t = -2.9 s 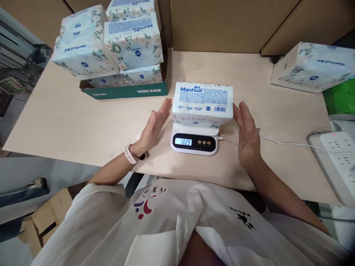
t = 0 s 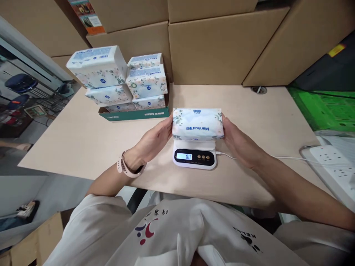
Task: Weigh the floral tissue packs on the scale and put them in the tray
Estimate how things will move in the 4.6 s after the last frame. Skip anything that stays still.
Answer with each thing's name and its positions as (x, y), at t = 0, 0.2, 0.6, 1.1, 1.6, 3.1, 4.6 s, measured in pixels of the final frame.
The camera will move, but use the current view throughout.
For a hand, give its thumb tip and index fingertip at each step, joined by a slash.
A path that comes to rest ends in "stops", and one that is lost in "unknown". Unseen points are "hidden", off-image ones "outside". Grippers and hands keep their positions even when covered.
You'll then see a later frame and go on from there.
floral tissue pack: (198, 123) (197, 125) (198, 124) (198, 124) (198, 124) (197, 125) (145, 61)
left hand: (177, 114)/(192, 112) (169, 115)/(180, 111) (157, 119)/(170, 111) (159, 118)/(172, 111) (159, 119)/(172, 112) (173, 135)/(173, 111) (65, 52)/(85, 68)

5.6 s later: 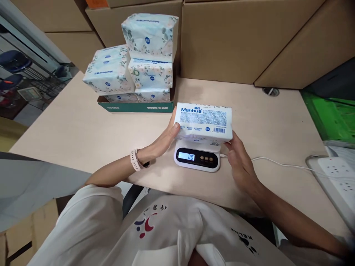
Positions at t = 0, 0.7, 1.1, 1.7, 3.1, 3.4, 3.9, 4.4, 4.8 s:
floral tissue pack: (204, 123) (206, 124) (206, 124) (206, 124) (206, 124) (206, 124) (206, 124) (225, 118) (285, 115)
left hand: (181, 125)/(192, 105) (158, 121)/(170, 104) (160, 122)/(172, 106) (158, 123)/(173, 108) (161, 123)/(174, 109) (162, 122)/(176, 113) (160, 116)/(163, 128) unknown
right hand: (225, 152)/(227, 126) (261, 150)/(249, 125) (257, 155)/(244, 127) (261, 154)/(245, 130) (254, 156)/(241, 129) (251, 155)/(242, 129) (249, 152)/(244, 126) (254, 125)/(249, 110) (271, 126)/(305, 108)

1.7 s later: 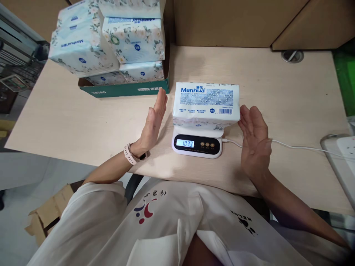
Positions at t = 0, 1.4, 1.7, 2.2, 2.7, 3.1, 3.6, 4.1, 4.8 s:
floral tissue pack: (206, 105) (206, 105) (206, 105) (206, 105) (230, 95) (306, 87) (321, 77) stops
floral tissue pack: (132, 7) (132, 7) (132, 7) (132, 7) (132, 7) (132, 7) (132, 7) outside (205, 103)
left hand: (147, 108)/(166, 87) (150, 108)/(167, 89) (152, 107)/(170, 94) (150, 99)/(156, 113) unknown
right hand: (272, 139)/(255, 110) (263, 141)/(250, 108) (260, 141)/(252, 108) (257, 136)/(253, 105) (267, 103)/(262, 83) (287, 102)/(339, 75) (255, 7)/(243, 12) outside (252, 122)/(248, 92)

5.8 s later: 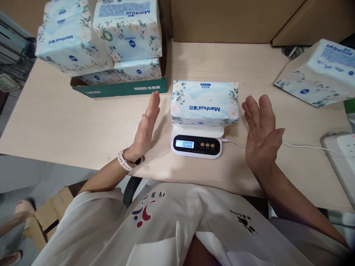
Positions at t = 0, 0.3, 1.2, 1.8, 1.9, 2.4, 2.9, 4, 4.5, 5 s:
floral tissue pack: (205, 103) (205, 103) (205, 103) (205, 103) (205, 103) (205, 103) (216, 90) (308, 68) (292, 71) (292, 71)
left hand: (140, 117)/(159, 91) (140, 117)/(159, 90) (140, 117)/(159, 90) (139, 118)/(159, 91) (138, 118)/(159, 91) (140, 116)/(159, 90) (195, 91)/(198, 64) (277, 87)/(294, 43) outside (103, 5)/(117, 36)
right hand: (280, 126)/(261, 95) (283, 127)/(259, 94) (280, 129)/(263, 95) (280, 129)/(264, 97) (284, 131)/(265, 98) (274, 130)/(254, 95) (254, 92)/(253, 65) unknown

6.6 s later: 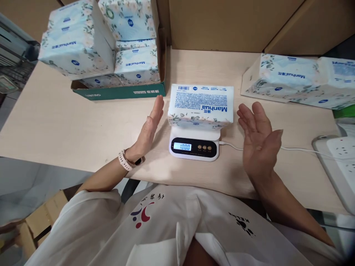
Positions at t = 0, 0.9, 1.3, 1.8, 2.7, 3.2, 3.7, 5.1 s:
floral tissue pack: (201, 106) (201, 106) (201, 106) (201, 106) (216, 101) outside outside outside
left hand: (142, 119)/(161, 95) (142, 120)/(162, 95) (144, 119)/(162, 94) (147, 120)/(162, 95) (175, 113)/(197, 82) outside (298, 89)/(354, 41) unknown
right hand: (281, 129)/(254, 103) (277, 130)/(251, 106) (267, 132)/(248, 107) (253, 141)/(239, 107) (249, 129)/(243, 92) unknown

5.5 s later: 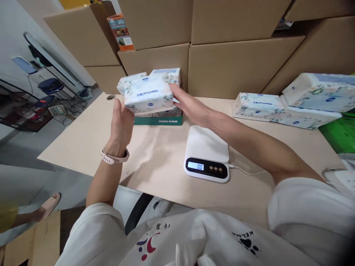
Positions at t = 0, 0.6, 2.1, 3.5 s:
floral tissue pack: (149, 97) (212, 136) stops
left hand: (117, 95)/(142, 91) (188, 140)/(195, 126) (172, 133)/(186, 126) (176, 137)/(186, 127)
right hand: (170, 75)/(157, 81) (253, 147)/(233, 133) (266, 155)/(240, 137) (247, 162)/(234, 141)

